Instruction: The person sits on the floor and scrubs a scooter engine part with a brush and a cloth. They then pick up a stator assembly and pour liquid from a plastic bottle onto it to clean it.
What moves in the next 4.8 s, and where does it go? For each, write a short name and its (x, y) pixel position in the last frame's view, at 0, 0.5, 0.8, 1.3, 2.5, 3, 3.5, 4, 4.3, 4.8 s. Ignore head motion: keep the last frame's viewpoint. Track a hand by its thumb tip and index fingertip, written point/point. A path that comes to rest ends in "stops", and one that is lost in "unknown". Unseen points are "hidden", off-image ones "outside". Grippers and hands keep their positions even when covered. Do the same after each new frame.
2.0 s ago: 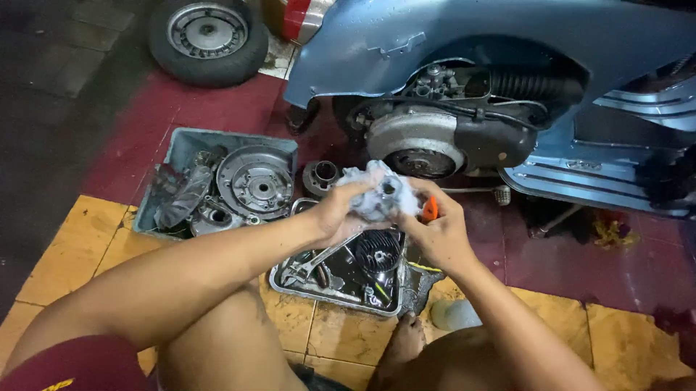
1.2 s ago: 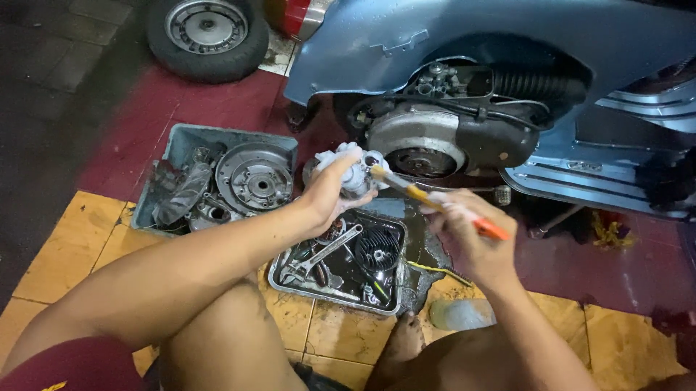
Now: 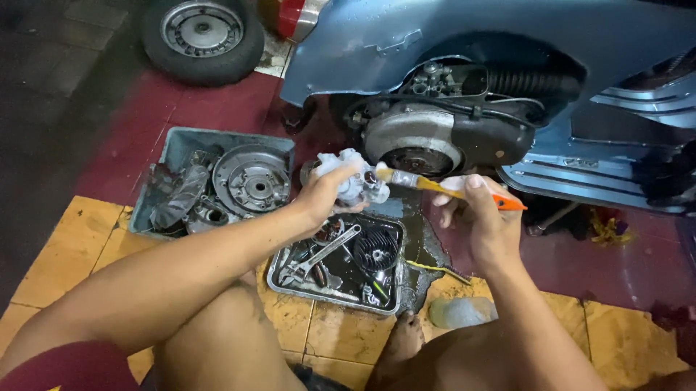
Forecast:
orange-handled paintbrush: (449, 190) (443, 197) (431, 199) (434, 198) (410, 215) (404, 218) (442, 197) (442, 198) (444, 200) (429, 216)
left hand: (358, 168)/(356, 178) (355, 159)/(353, 170) (353, 155)/(349, 165) (347, 159)/(345, 167) (352, 157)/(342, 166) (351, 158)/(338, 169) (353, 158)/(350, 167) (362, 175)/(363, 182) (361, 179)/(361, 185) (366, 185)/(361, 189)
right hand: (467, 177)/(445, 182) (451, 189)/(433, 201) (434, 189)/(425, 212) (444, 189)/(424, 198) (415, 208)/(400, 217) (401, 218)/(391, 228) (448, 183)/(426, 193) (450, 185)/(430, 195) (455, 185)/(433, 195) (424, 204)/(419, 231)

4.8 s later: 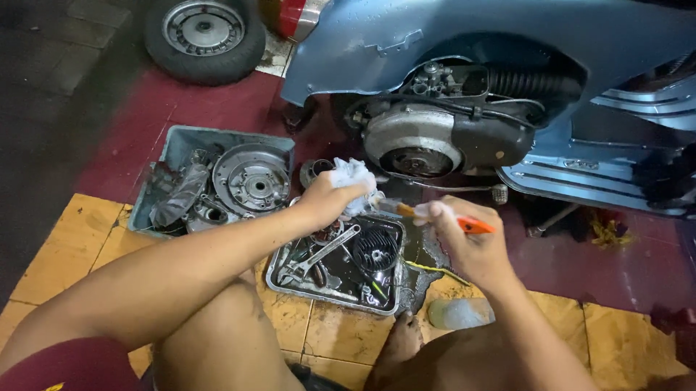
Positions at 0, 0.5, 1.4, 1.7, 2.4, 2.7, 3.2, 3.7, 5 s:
soapy metal engine part: (353, 187) (353, 185) (347, 180) (344, 176) (346, 176) (345, 174) (346, 172) (347, 174) (349, 180)
orange-handled paintbrush: (430, 215) (416, 220) (437, 201) (442, 200) (432, 210) (419, 216) (401, 224) (399, 228) (452, 194)
left hand: (367, 184)/(361, 188) (375, 193)/(361, 187) (361, 174)/(355, 177) (354, 159)/(354, 171) (353, 153)/(350, 167) (343, 155)/(344, 168) (341, 145)/(342, 159) (348, 151)/(347, 167) (357, 163)/(355, 171)
right hand: (424, 203)/(419, 230) (409, 219)/(402, 223) (448, 190)/(428, 202) (453, 186)/(430, 191) (432, 199)/(415, 217) (428, 205)/(407, 219) (393, 234)/(386, 225) (396, 232)/(389, 227) (470, 178)/(441, 190)

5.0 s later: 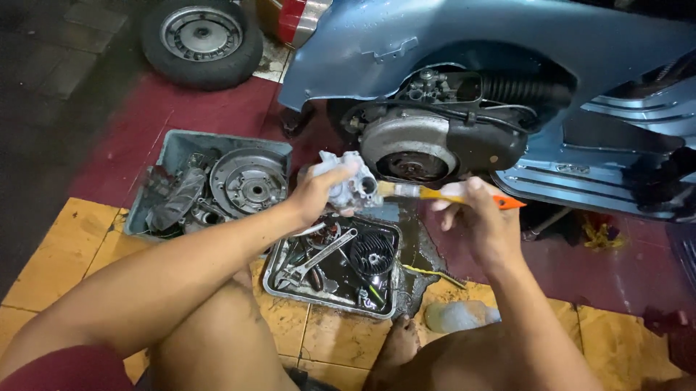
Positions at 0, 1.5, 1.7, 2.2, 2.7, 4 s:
soapy metal engine part: (348, 182) (357, 204) (356, 203) (354, 204) (356, 207) (358, 210)
orange-handled paintbrush: (449, 195) (450, 212) (449, 210) (447, 216) (449, 209) (443, 210)
left hand: (356, 165)/(354, 173) (374, 218)/(352, 230) (374, 214)/(352, 229) (365, 213)/(342, 228) (375, 215)/(346, 234) (371, 221)/(345, 231)
right hand: (466, 180)/(438, 192) (460, 195)/(433, 207) (466, 194)/(438, 206) (458, 199)/(432, 214) (466, 191)/(437, 205) (449, 200)/(427, 219)

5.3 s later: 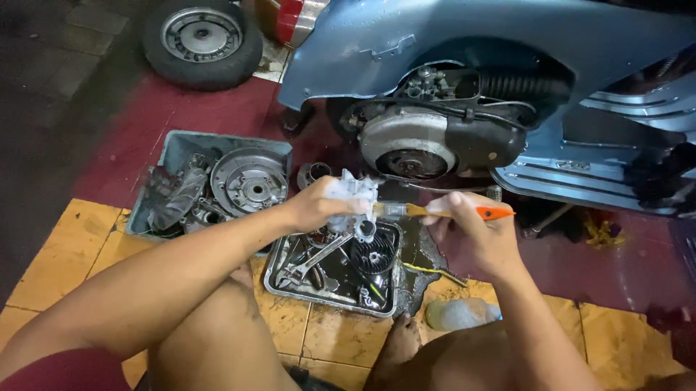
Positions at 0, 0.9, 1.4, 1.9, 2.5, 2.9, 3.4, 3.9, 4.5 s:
soapy metal engine part: (351, 203) (353, 202) (351, 203) (352, 198) (349, 189) (352, 190) (377, 191) (397, 175) (374, 187)
orange-handled paintbrush: (443, 211) (444, 210) (444, 215) (451, 217) (440, 215) (452, 208) (414, 217) (413, 221) (435, 216)
left hand: (368, 212)/(340, 230) (371, 212)/(340, 231) (367, 210)/(341, 228) (362, 204)/(348, 223) (356, 191)/(357, 204) (364, 172)/(367, 183) (377, 161)/(389, 183) (393, 161)/(410, 169) (364, 144)/(390, 164)
right hand: (444, 194)/(423, 210) (457, 191)/(433, 205) (449, 194)/(426, 211) (463, 189)/(436, 213) (444, 196)/(426, 216) (454, 190)/(440, 208) (384, 216)/(395, 177) (425, 184)/(411, 180) (414, 196)/(400, 219)

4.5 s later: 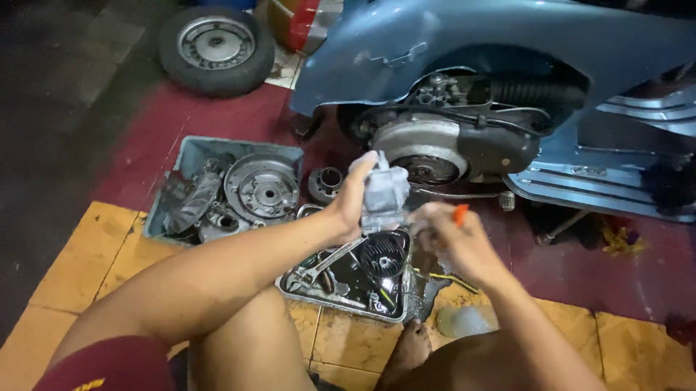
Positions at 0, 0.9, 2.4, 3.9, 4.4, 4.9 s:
soapy metal engine part: (384, 193) (359, 189) (372, 229) (368, 216) stops
left hand: (375, 151)/(400, 171) (375, 175)/(375, 180) (380, 210)/(370, 219) (377, 195)/(371, 210) stops
right hand: (424, 203)/(410, 226) (437, 216)/(427, 228) (450, 201)/(443, 219) (440, 216)/(433, 232) stops

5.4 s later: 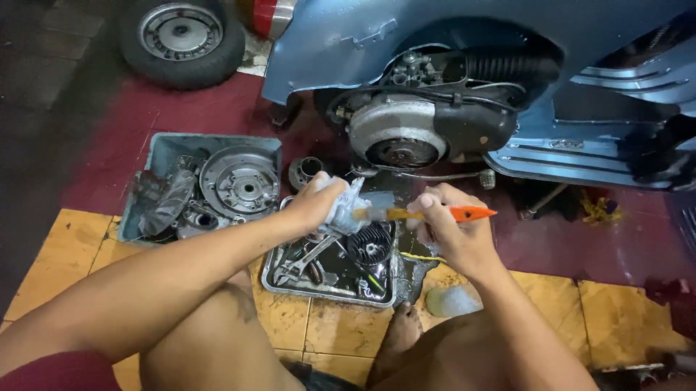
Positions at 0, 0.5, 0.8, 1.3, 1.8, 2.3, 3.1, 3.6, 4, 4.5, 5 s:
soapy metal engine part: (345, 207) (348, 214) (352, 218) (352, 214) (350, 212) (347, 212) (347, 205) (345, 204) (349, 207) (352, 209) (363, 200)
orange-handled paintbrush: (424, 214) (418, 218) (413, 217) (394, 226) (390, 228) (419, 216) (433, 207) (431, 211) (429, 208) (427, 207) (408, 203)
left hand: (355, 185)/(349, 196) (362, 195)/(349, 204) (365, 201)/(350, 207) (358, 193)/(345, 204) (365, 194)/(346, 202) (361, 192)/(345, 197) (350, 181)/(346, 197) (352, 181)/(346, 195) (352, 182)/(346, 195) (356, 182)/(352, 195) (377, 238)/(361, 179)
right hand: (420, 197)/(412, 217) (409, 205)/(405, 225) (408, 205)/(405, 225) (386, 217)/(384, 236) (383, 219)/(378, 235) (411, 204)/(410, 228) (424, 190)/(421, 213) (421, 192)/(416, 211) (418, 198)/(415, 216) (410, 200)/(399, 208) (389, 193)/(377, 204)

